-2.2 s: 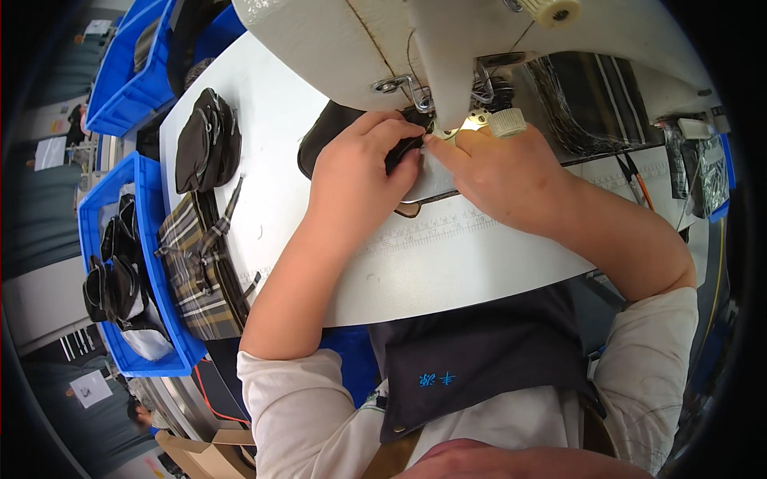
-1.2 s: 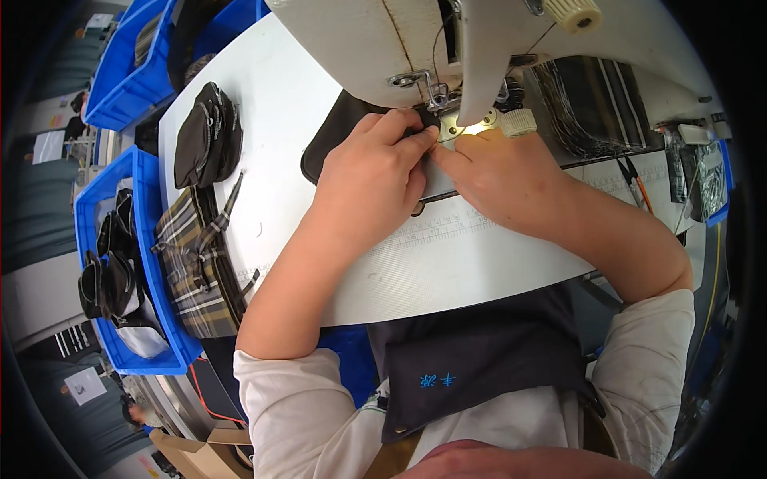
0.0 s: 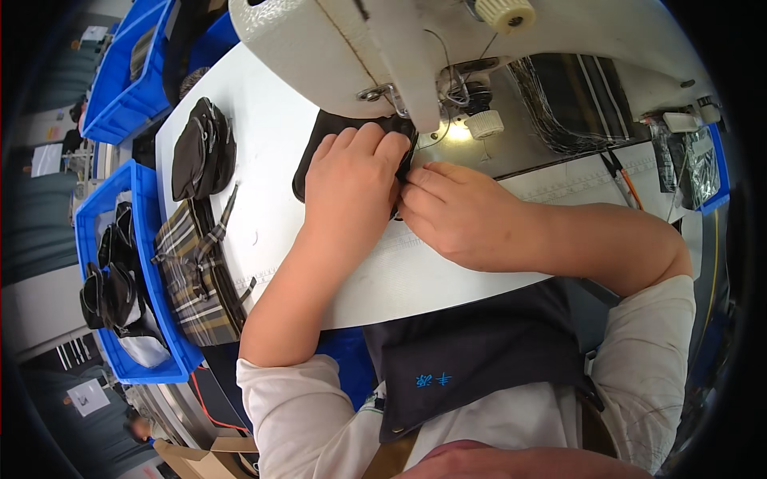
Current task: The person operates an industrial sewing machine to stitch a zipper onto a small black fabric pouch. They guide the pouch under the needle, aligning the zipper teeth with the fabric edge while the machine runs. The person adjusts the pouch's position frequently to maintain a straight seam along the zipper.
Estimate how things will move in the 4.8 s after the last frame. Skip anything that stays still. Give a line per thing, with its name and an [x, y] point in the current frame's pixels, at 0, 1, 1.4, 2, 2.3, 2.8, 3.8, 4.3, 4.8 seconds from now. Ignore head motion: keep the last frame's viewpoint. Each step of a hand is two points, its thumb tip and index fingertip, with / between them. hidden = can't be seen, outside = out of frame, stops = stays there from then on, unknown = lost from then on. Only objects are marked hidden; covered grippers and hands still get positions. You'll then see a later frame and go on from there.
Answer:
small black fabric pouch with zipper: [350, 156] [364, 168] [360, 165] [366, 159] [366, 161] [368, 157] [359, 149] stops
left hand: [387, 172]/[397, 148] [412, 189]/[420, 140] [414, 181]/[417, 134] [401, 200]/[419, 165] [407, 190]/[423, 164] [414, 185]/[426, 157] [408, 181]/[391, 170] [407, 163]/[412, 145] [406, 180]/[425, 153]
right hand: [434, 228]/[413, 208] [459, 227]/[452, 218] [462, 219]/[456, 212] [461, 234]/[443, 200] [461, 232]/[444, 200] [459, 230]/[443, 201] [453, 199]/[428, 177] [450, 211]/[442, 196] [453, 213]/[453, 205]

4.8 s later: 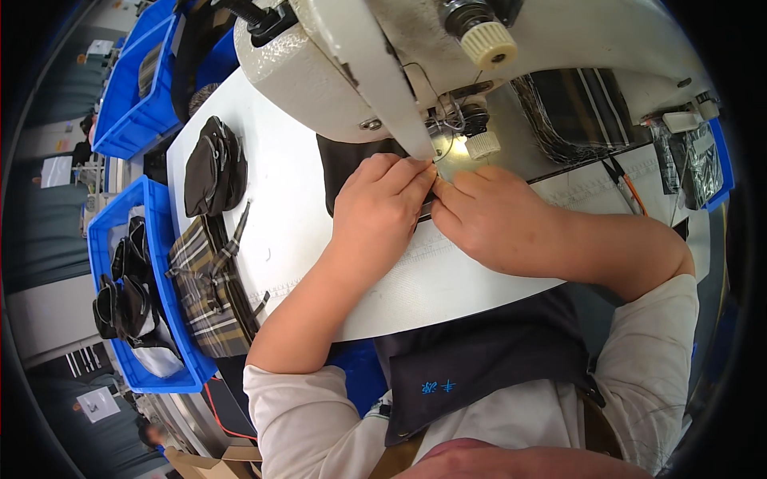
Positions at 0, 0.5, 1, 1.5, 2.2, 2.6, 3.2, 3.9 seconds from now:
small black fabric pouch with zipper: [366, 168] [361, 161] [365, 161] [357, 156] [353, 154] [354, 153] [345, 157] [353, 154]
left hand: [412, 195]/[430, 168] [410, 185]/[424, 156] [406, 191]/[423, 169] [408, 180]/[423, 157] [408, 174]/[420, 152] [401, 177]/[419, 152] [412, 177]/[417, 144] [387, 181]/[412, 153]
right hand: [459, 225]/[459, 218] [459, 214]/[445, 199] [459, 225]/[441, 206] [455, 215]/[446, 203] [452, 210]/[435, 193] [449, 210]/[440, 197] [452, 203]/[439, 186] [450, 218]/[433, 207]

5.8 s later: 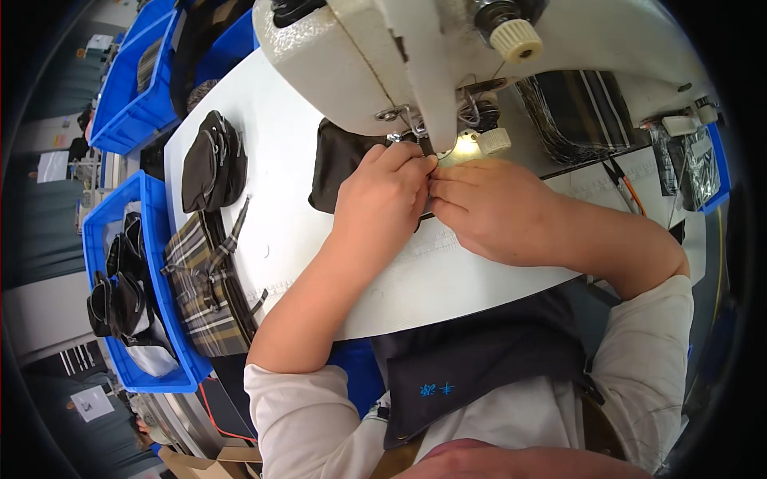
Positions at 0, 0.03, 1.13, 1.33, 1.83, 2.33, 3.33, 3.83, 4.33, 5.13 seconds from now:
small black fabric pouch with zipper: [362, 168] [360, 167] [368, 177] [368, 180] [370, 182] [372, 180] [373, 181] [376, 178] [369, 169] [369, 168]
left hand: [420, 179]/[429, 159] [421, 178]/[429, 158] [398, 212]/[408, 160] [403, 221]/[433, 173] [393, 172]/[404, 157] [414, 203]/[424, 187] [414, 194]/[430, 174] [419, 199]/[436, 173] [416, 178]/[426, 153] [415, 183]/[427, 163]
right hand: [463, 224]/[450, 210] [465, 223]/[449, 208] [456, 231]/[436, 215] [458, 235]/[441, 217] [452, 232]/[439, 214] [459, 237]/[453, 220] [472, 242]/[457, 220] [479, 238]/[467, 220] [470, 227]/[458, 211] [466, 223]/[447, 205]

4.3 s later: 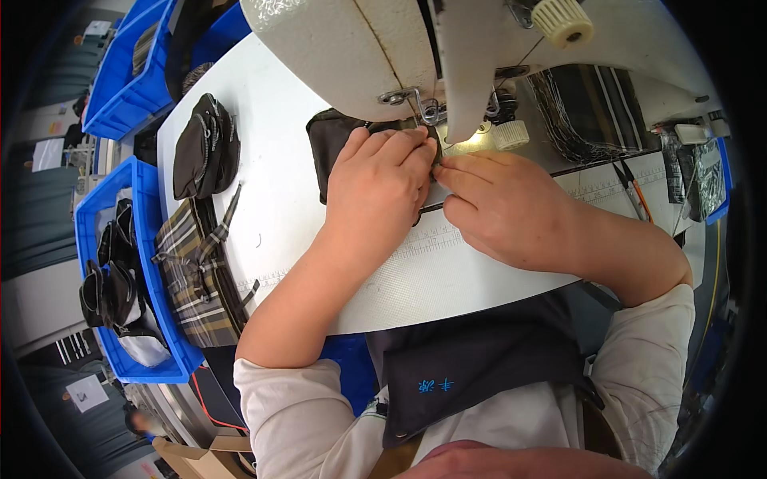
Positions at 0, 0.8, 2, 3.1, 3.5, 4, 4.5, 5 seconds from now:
small black fabric pouch with zipper: [369, 156] [369, 155] [361, 143] [364, 152] stops
left hand: [418, 167]/[430, 142] [417, 173]/[431, 153] [396, 170]/[407, 140] [408, 172]/[425, 151] [409, 177]/[427, 149] [408, 188]/[434, 149] [408, 176]/[427, 134] [409, 171]/[422, 144]
right hand: [474, 222]/[462, 205] [469, 217]/[451, 197] [453, 210]/[437, 195] [460, 218]/[437, 193] [457, 217]/[451, 201] [458, 214]/[452, 200] [456, 200]/[451, 187] [455, 202]/[449, 184]

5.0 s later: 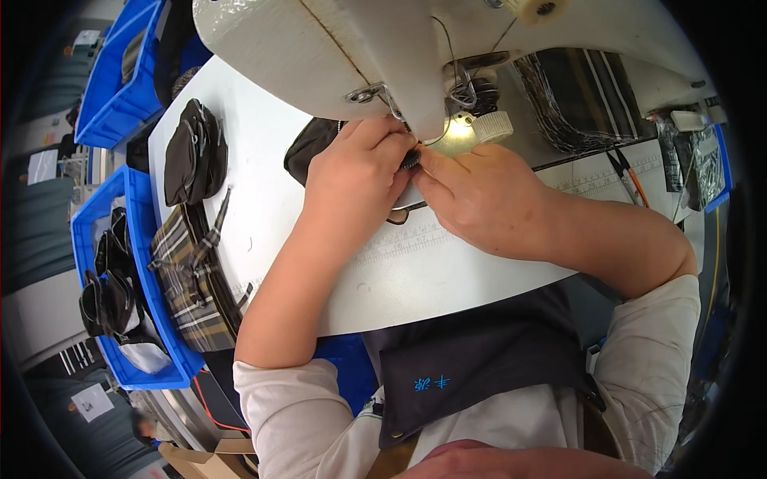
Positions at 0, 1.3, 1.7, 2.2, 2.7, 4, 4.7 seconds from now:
small black fabric pouch with zipper: [348, 148] [347, 150] [352, 154] [355, 165] [353, 170] [377, 173] [376, 185]
left hand: [395, 168]/[408, 140] [397, 169]/[405, 138] [402, 167]/[412, 136] [403, 173]/[410, 144] [400, 154]/[389, 132] [376, 109]/[390, 117] [396, 164]/[412, 140]
right hand: [444, 198]/[437, 180] [450, 188]/[439, 169] [452, 189]/[444, 173] [461, 201]/[452, 185] [461, 205]/[441, 180] [434, 184]/[428, 177] [446, 209]/[443, 192]

